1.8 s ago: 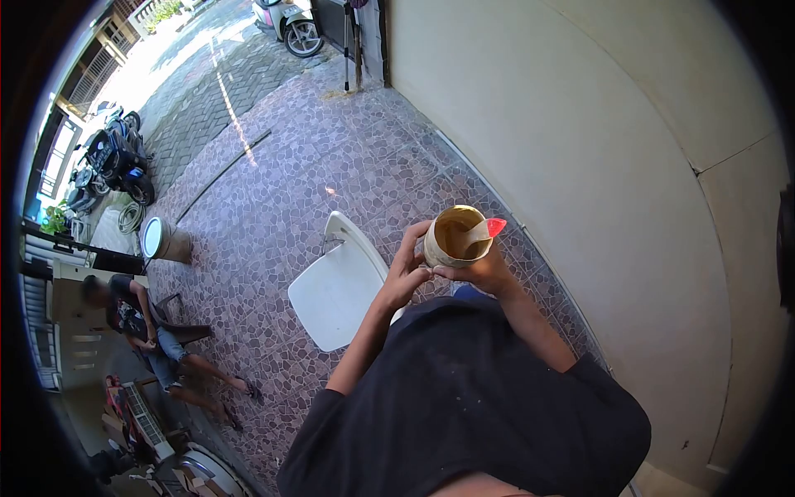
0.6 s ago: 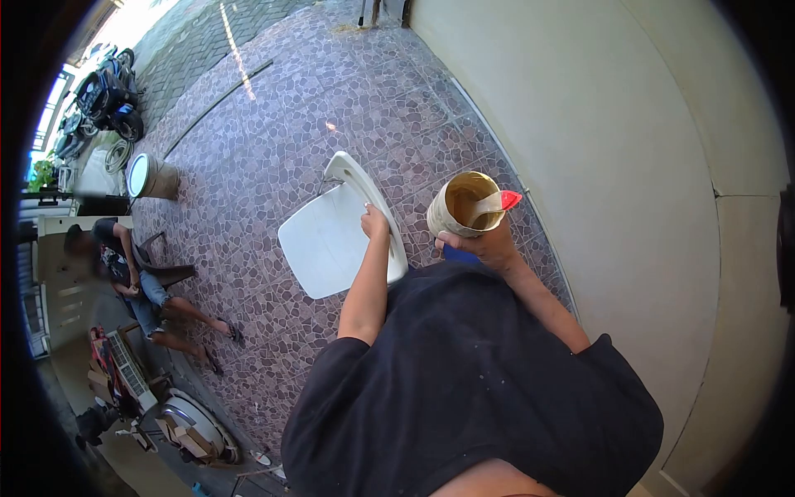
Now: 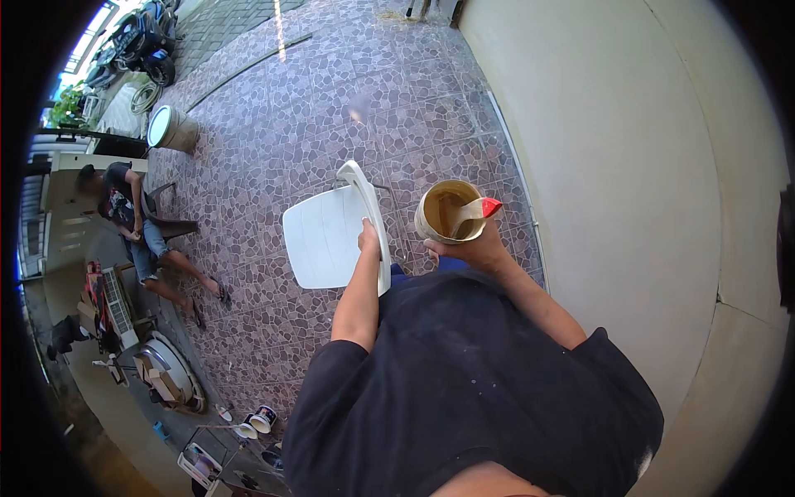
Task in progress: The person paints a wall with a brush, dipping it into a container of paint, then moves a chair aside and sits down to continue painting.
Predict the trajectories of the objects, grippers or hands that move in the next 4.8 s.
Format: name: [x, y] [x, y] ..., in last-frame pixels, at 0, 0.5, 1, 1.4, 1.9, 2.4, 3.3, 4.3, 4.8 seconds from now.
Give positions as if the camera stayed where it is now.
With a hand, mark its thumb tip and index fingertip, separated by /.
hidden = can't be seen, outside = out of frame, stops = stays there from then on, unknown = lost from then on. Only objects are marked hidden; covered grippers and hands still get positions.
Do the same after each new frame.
white folding chair: [338, 234] [365, 191] [385, 125] [394, 83] [411, 47] [407, 26] [396, 14] [381, 25] [371, 19]
cream paint container: [448, 214] [557, 177] [598, 151] [536, 68] [490, 19] outside outside outside outside
paintbrush with red-tipped handle: [471, 212] [574, 182] [617, 165] [560, 80] [507, 27] outside outside outside outside
left hand: [364, 216]/[373, 234] [398, 200]/[393, 218] [417, 136]/[410, 154] [421, 84]/[419, 97] [425, 45]/[420, 52] [399, 21]/[392, 24] outside/[368, 4] [361, 35]/[358, 37] outside
right hand: [426, 248]/[443, 194] [535, 200]/[557, 152] [577, 157]/[599, 137] [505, 68]/[537, 55] [457, 18]/[497, 13] outside outside outside outside

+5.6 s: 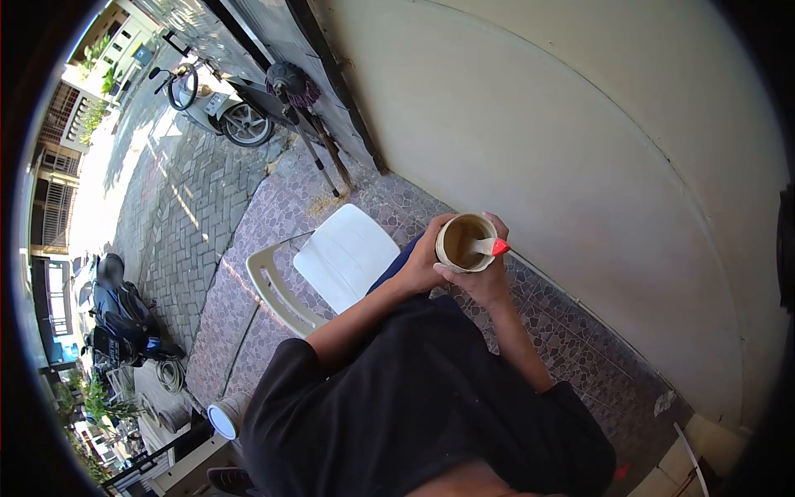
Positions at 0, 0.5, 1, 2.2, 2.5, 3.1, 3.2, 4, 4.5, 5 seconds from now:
cream paint container: [467, 244] [456, 179] [404, 118] [373, 109] [373, 121] [373, 141] [373, 145] [373, 168] [391, 180] [387, 178]
paintbrush with red-tipped handle: [484, 247] [472, 184] [418, 119] [382, 112] [382, 124] [381, 143] [381, 147] [380, 173] [398, 186] [394, 185]
left hand: [468, 267]/[457, 217] [452, 203]/[450, 154] [396, 139]/[394, 98] [355, 103]/[354, 99] [353, 98]/[352, 97] [355, 96]/[352, 95] [356, 94]/[355, 95] [364, 114]/[367, 107] [399, 178]/[401, 176] [392, 174]/[395, 175]
right hand: [438, 264]/[489, 214] [428, 194]/[456, 165] [379, 134]/[405, 108] [354, 121]/[379, 97] [357, 129]/[380, 110] [358, 150]/[379, 131] [357, 152]/[378, 136] [353, 175]/[375, 162] [371, 185]/[395, 175] [369, 179]/[389, 173]

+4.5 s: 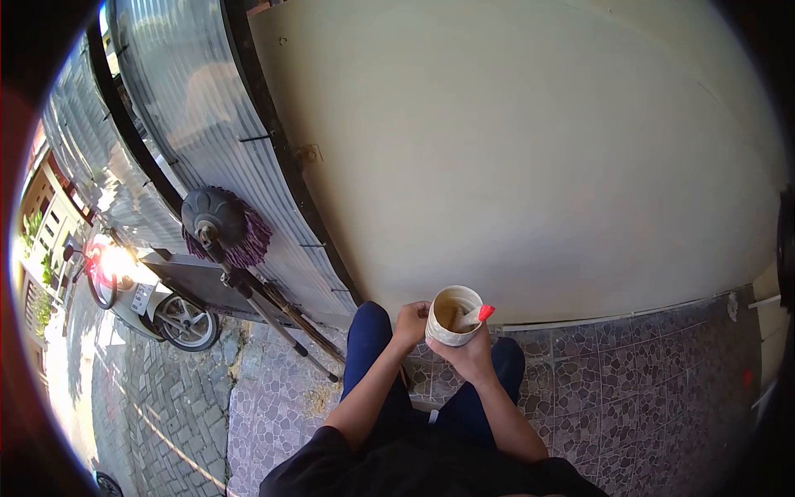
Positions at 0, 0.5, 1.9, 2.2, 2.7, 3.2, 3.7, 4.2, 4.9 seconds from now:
cream paint container: [455, 316] [444, 317] [390, 318] [389, 318] [394, 324] [390, 321] [397, 321] [401, 323] [385, 334]
paintbrush with red-tipped handle: [471, 318] [463, 321] [394, 313] [395, 309] [394, 314] [381, 307] [388, 305] [409, 295] [390, 309]
left hand: [437, 315]/[437, 311] [420, 315]/[423, 316] [359, 305]/[390, 306] [354, 308]/[385, 304] [358, 315]/[385, 308] [353, 311]/[380, 303] [360, 311]/[387, 304] [364, 313]/[392, 309] [364, 322]/[392, 315]
right hand: [429, 340]/[454, 307] [417, 334]/[440, 309] [383, 312]/[402, 301] [380, 316]/[403, 308] [379, 318]/[406, 321] [381, 296]/[391, 300] [389, 304]/[400, 300] [421, 263]/[428, 280] [402, 288]/[403, 307]

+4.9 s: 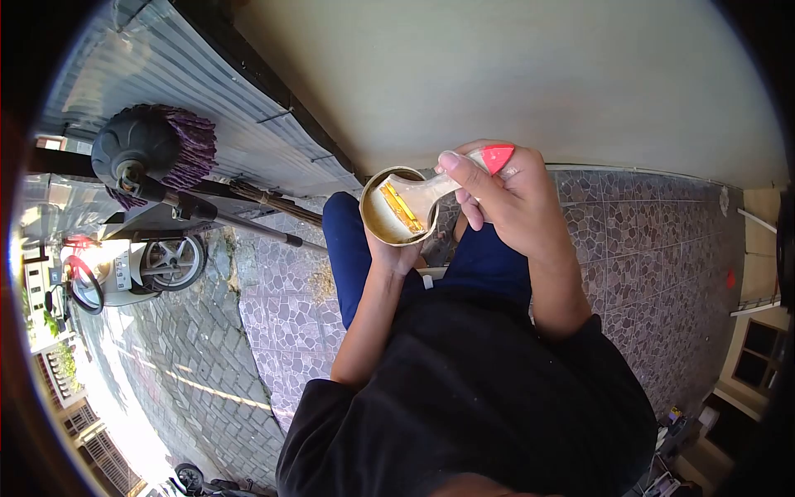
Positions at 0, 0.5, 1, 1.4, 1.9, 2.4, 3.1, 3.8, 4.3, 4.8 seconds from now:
cream paint container: [399, 207] [398, 209] [408, 182] [404, 186] [406, 187] [408, 183] [407, 174] [404, 176] [404, 172] [406, 158]
paintbrush with red-tipped handle: [429, 191] [426, 192] [431, 168] [406, 204] [409, 213] [448, 161] [451, 147] [452, 135] [471, 113] [470, 109]
left hand: [368, 197]/[402, 180] [367, 199]/[398, 182] [358, 185]/[392, 169] [353, 191]/[384, 173] [355, 193]/[383, 176] [355, 185]/[392, 168] [351, 182]/[383, 164] [356, 181]/[389, 166] [354, 172]/[393, 160] [359, 163]/[401, 150]
right hand: [448, 157]/[447, 184] [442, 160]/[440, 181] [444, 147]/[437, 160] [426, 225]/[400, 207] [420, 246]/[396, 227] [455, 150]/[467, 143] [438, 152]/[456, 130] [451, 130]/[456, 133] [488, 104]/[483, 109] [500, 104]/[494, 107]

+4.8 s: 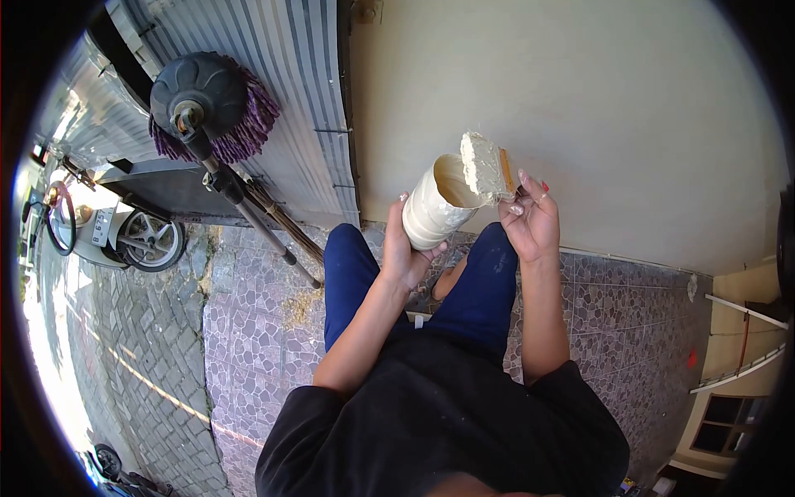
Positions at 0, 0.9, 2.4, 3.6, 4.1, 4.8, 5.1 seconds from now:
cream paint container: [439, 203] [425, 192] [425, 202] [428, 207] [430, 207] [418, 203] [431, 204]
paintbrush with red-tipped handle: [504, 174] hidden hidden hidden hidden outside outside
left hand: [400, 196]/[434, 195] [384, 189]/[422, 187] [386, 198]/[424, 196] [388, 202]/[426, 200] [393, 201]/[431, 199] [381, 201]/[419, 196] [394, 200]/[432, 198]

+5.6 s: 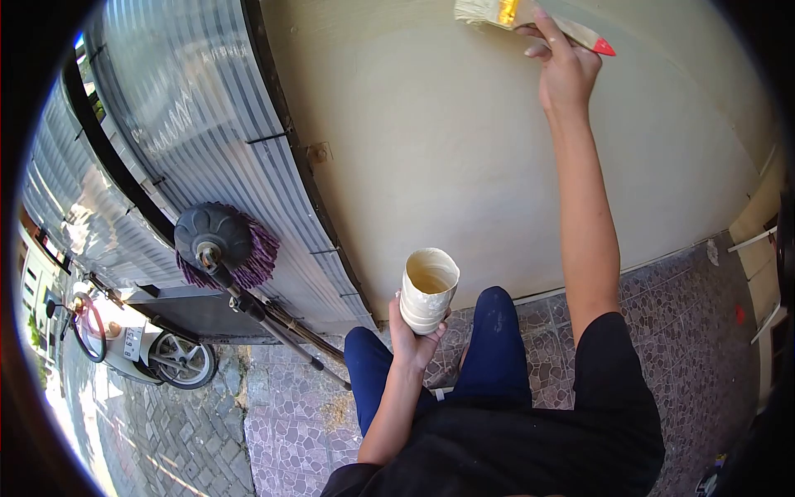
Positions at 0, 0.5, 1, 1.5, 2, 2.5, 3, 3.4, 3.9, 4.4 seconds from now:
cream paint container: [427, 290] [413, 292] [439, 288] [431, 291] [424, 296] [446, 293] [465, 294] [455, 293] [443, 291] [453, 291]
paintbrush with red-tipped handle: [529, 17] [449, 9] [627, 56] [574, 27] [351, 16] [577, 34] [668, 84] [526, 23] outside [656, 75]
left hand: [400, 294]/[429, 286] [384, 297]/[415, 287] [413, 291]/[445, 285] [405, 293]/[438, 287] [399, 301]/[428, 292] [420, 296]/[450, 288] [439, 293]/[471, 291] [429, 294]/[460, 290] [419, 295]/[451, 290] [429, 295]/[461, 290]
right hand: [539, 15]/[539, 14] outside/[452, 1] [633, 57]/[631, 58] [566, 21]/[580, 14] [347, 46]/[349, 26] [580, 25]/[578, 20] [674, 82]/[674, 82] [524, 19]/[533, 17] outside [657, 71]/[657, 69]

